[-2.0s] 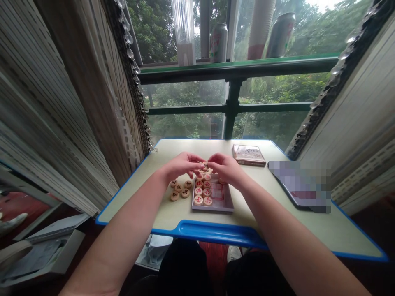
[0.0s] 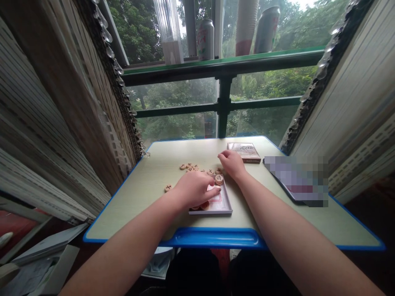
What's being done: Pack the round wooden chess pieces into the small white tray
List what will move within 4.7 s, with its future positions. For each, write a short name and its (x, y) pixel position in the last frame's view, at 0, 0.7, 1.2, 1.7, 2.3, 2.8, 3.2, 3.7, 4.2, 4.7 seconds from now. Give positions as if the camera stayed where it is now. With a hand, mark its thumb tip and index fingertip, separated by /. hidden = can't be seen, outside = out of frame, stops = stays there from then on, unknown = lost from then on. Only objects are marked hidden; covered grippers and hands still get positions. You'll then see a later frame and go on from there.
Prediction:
left hand: (218, 189)/(211, 189) (218, 190)/(210, 192) (221, 188)/(217, 192) (219, 194)/(218, 192) (219, 196)/(218, 193) (220, 195)/(218, 191) (224, 193)/(214, 190) (219, 191)/(214, 191) (222, 191)/(214, 190) (221, 186)/(216, 187)

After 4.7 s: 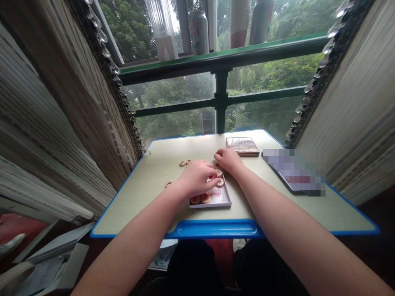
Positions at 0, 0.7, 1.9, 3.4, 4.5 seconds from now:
left hand: (221, 180)/(217, 182) (209, 177)/(214, 173) (188, 160)/(190, 158) (188, 163)/(194, 159) (191, 161)/(193, 161)

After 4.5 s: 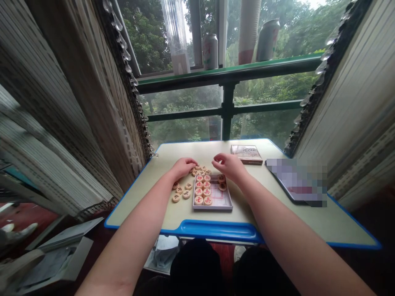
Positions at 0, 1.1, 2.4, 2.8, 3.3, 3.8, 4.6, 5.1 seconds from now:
round wooden chess piece: hidden (207, 170) (207, 170) (208, 169) (224, 166) (221, 169) (220, 169) (218, 167)
left hand: (195, 165)/(198, 165) (190, 163)/(195, 162) (195, 166)/(196, 164) (194, 164)/(197, 163) (188, 158)/(194, 154) (186, 160)/(193, 151) (192, 156)/(194, 156) (191, 161)/(193, 154)
right hand: (213, 162)/(213, 162) (216, 165)/(215, 165) (215, 166)/(215, 162) (209, 169)/(207, 171) (228, 163)/(223, 162) (223, 168)/(217, 166) (221, 168)/(217, 168) (220, 168)/(217, 167)

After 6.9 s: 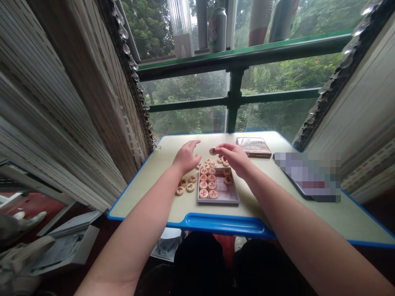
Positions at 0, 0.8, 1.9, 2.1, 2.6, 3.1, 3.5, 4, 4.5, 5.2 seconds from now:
round wooden chess piece: (213, 151) (221, 151) (214, 157) (213, 159) (214, 158) (226, 175) (227, 177) stops
left hand: (197, 155)/(201, 142) (193, 173)/(191, 172) (207, 159)/(203, 157) (214, 163)/(209, 156) (216, 161)/(213, 157) (229, 179)/(224, 176) (230, 181)/(227, 178) (228, 181)/(224, 176) (227, 180)/(224, 180) (232, 182)/(225, 179)
right hand: (215, 149)/(215, 152) (223, 148)/(221, 150) (214, 153)/(217, 154) (214, 154)/(217, 155) (221, 150)/(220, 153) (224, 150)/(224, 155) stops

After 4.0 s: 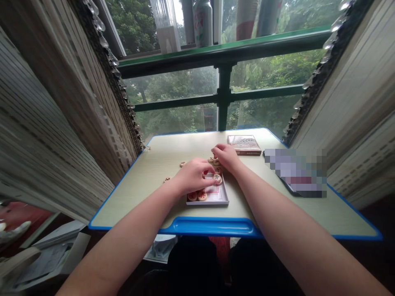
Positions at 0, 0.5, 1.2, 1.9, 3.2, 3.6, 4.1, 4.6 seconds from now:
round wooden chess piece: hidden hidden hidden hidden (183, 177) (183, 176) (186, 162) (211, 173)
left hand: (218, 181)/(214, 176) (216, 180)/(214, 180) (221, 182)/(215, 179) (219, 178)/(217, 178) (182, 179)/(183, 173) (179, 182)/(184, 174) (188, 163)/(189, 160) (212, 178)/(214, 172)

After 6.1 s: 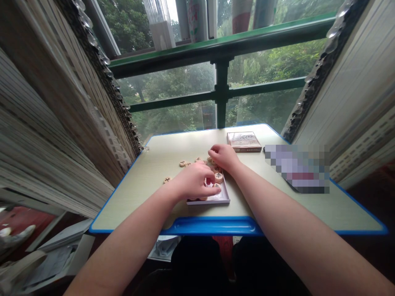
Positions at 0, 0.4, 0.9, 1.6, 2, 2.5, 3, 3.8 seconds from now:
left hand: (219, 190)/(213, 188) (220, 191)/(217, 193) (219, 191)/(218, 194) (218, 195)/(218, 199) (220, 194)/(221, 198) (221, 190)/(222, 191) (183, 143)/(185, 145) (185, 164)/(188, 163)

